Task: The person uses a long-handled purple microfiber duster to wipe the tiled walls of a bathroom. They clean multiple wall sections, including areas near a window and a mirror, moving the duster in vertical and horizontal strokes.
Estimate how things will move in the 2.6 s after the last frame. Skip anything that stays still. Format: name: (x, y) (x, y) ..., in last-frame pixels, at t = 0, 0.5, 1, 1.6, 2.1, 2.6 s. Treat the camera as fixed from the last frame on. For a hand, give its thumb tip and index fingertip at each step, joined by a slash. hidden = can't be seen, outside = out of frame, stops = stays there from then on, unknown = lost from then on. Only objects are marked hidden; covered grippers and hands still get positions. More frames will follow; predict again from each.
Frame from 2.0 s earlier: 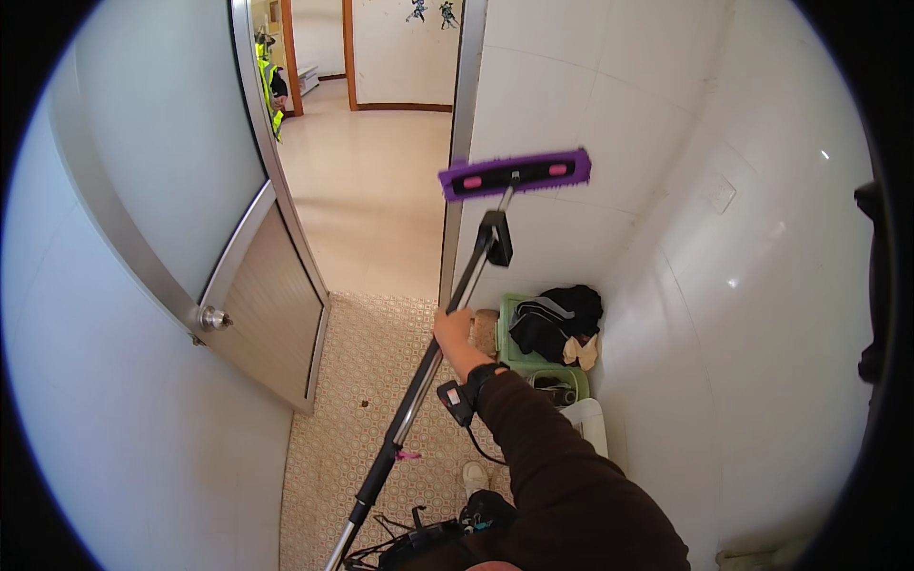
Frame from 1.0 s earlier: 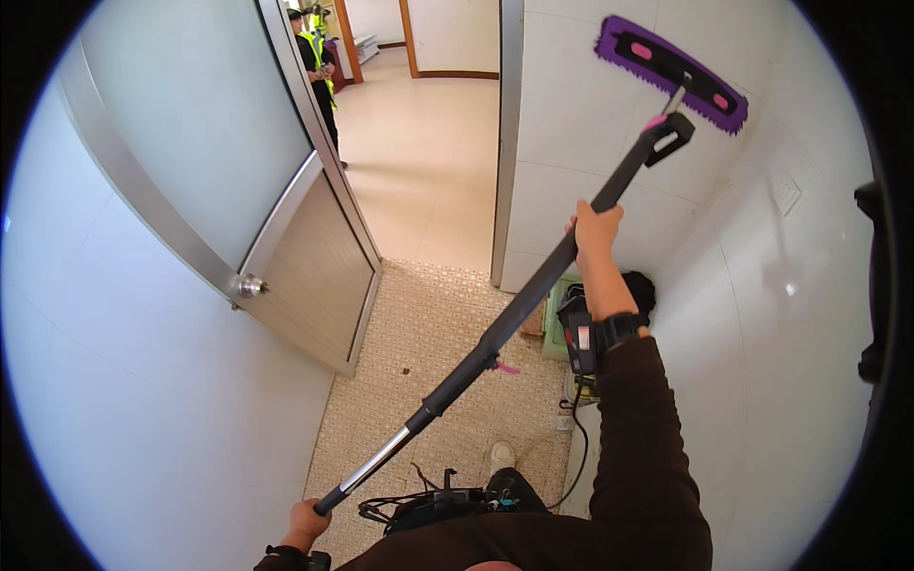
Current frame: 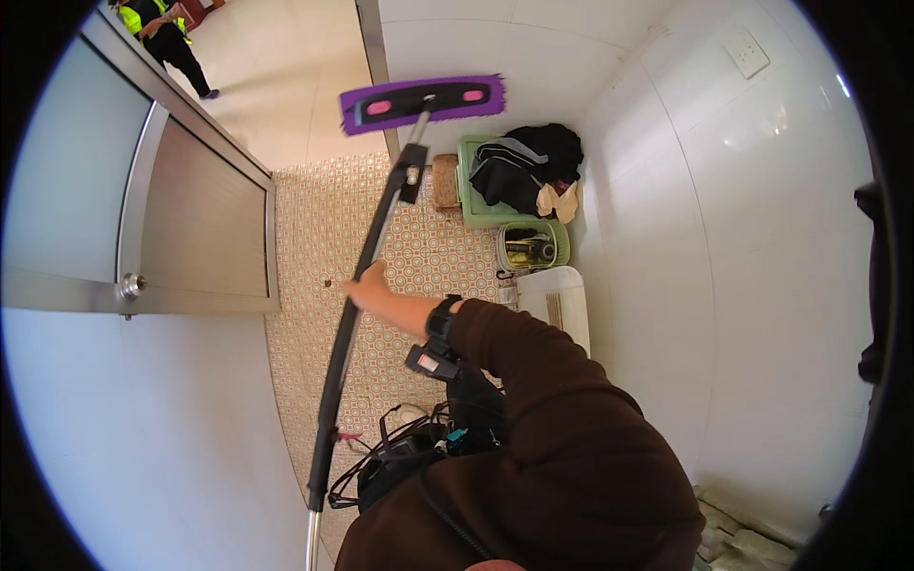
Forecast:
long-handled purple microfiber duster: (340, 357) (294, 390) (260, 356) (206, 280) stops
left hand: outside (284, 544)/(271, 551) (190, 489)/(178, 491) (80, 322)/(75, 317) (73, 312)/(72, 308) (67, 305)/(64, 299)
right hand: (349, 282)/(384, 259) (383, 300)/(389, 299) (566, 318)/(567, 313) (547, 335)/(549, 334) (521, 260)/(524, 256) (554, 255)/(555, 257)

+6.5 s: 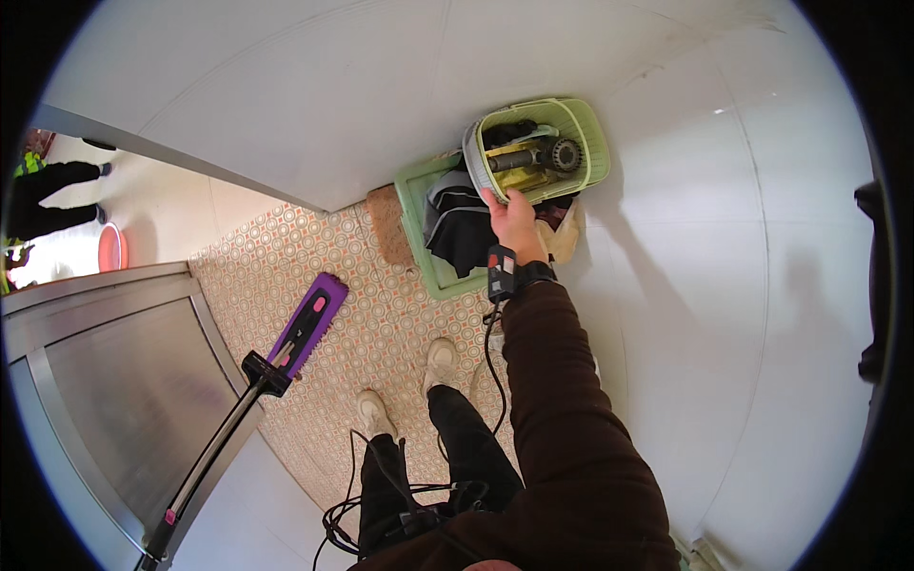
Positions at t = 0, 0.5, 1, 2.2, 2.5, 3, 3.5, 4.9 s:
long-handled purple microfiber duster: hidden hidden (192, 506) (204, 543) (210, 552) (187, 519) (192, 563) (238, 554)
small green plastic basket with items: (537, 150) (525, 155) (518, 151) stops
right hand: (508, 188)/(503, 180) (493, 197)/(488, 196) (436, 315)/(437, 320) (202, 478)/(223, 475) (209, 501)/(228, 488) (356, 452)/(360, 440) (316, 453)/(329, 456) (225, 497)/(231, 494)

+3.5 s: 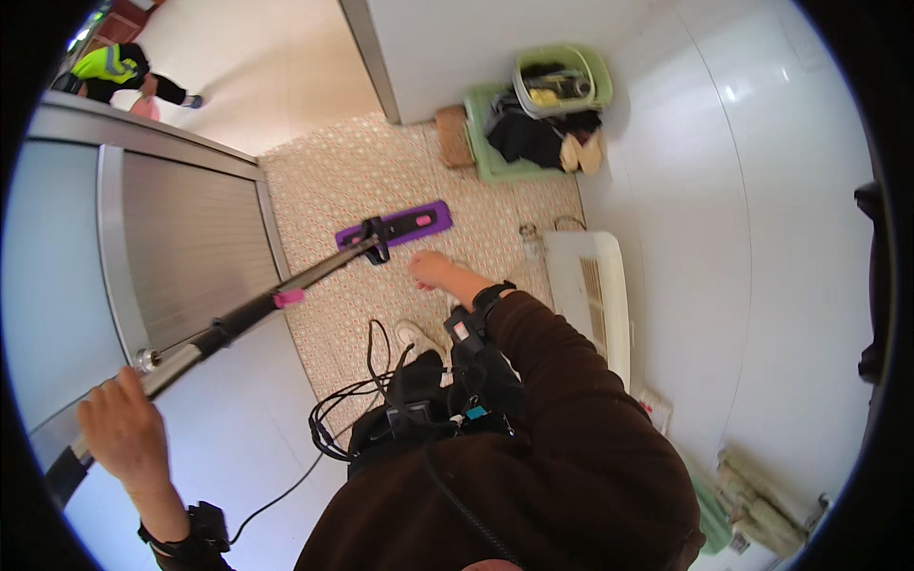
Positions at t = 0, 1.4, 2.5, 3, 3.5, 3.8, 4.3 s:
long-handled purple microfiber duster: (257, 307) (288, 378) (358, 342) (358, 326) (370, 323) (377, 324) (391, 378)
left hand: (117, 382)/(124, 389) (285, 534)/(268, 542) (365, 442)/(361, 447) (367, 444)/(360, 450) (378, 446)/(372, 451) (379, 452)/(373, 459) (385, 467)/(381, 471)
right hand: (404, 266)/(412, 276) (292, 306)/(299, 305) (337, 313)/(345, 307) (345, 262)/(351, 267) (352, 241)/(359, 251) (367, 242)/(371, 249) (394, 237)/(401, 239)

